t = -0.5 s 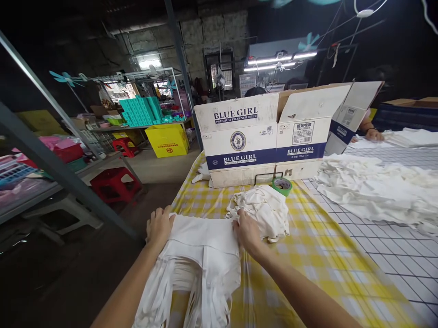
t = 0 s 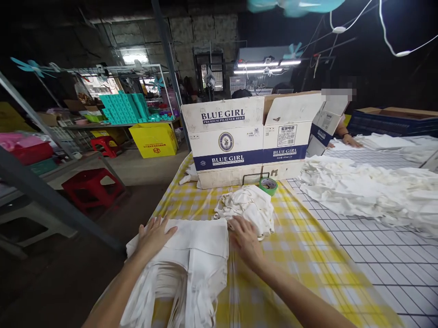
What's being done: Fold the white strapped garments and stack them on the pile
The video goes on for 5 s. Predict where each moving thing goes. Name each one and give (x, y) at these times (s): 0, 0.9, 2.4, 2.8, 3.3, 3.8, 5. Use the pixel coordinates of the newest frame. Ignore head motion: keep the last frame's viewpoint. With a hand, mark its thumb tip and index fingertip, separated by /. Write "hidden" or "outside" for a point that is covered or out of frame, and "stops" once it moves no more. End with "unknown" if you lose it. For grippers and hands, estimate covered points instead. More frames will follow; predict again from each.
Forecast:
white scallop-edged strapped garment: hidden (260, 200) (306, 324) outside outside (302, 322) (311, 327)
left hand: (175, 227)/(169, 215) (254, 231)/(243, 210) (285, 292)/(287, 287) (304, 321)/(302, 303) (274, 290)/(270, 286) outside/(282, 315) outside/(267, 313)
right hand: (232, 236)/(228, 222) (265, 158)/(265, 161) (336, 282)/(322, 278) (338, 307)/(341, 309) (367, 319)/(350, 306) (344, 324)/(347, 314) (392, 322)/(385, 322)

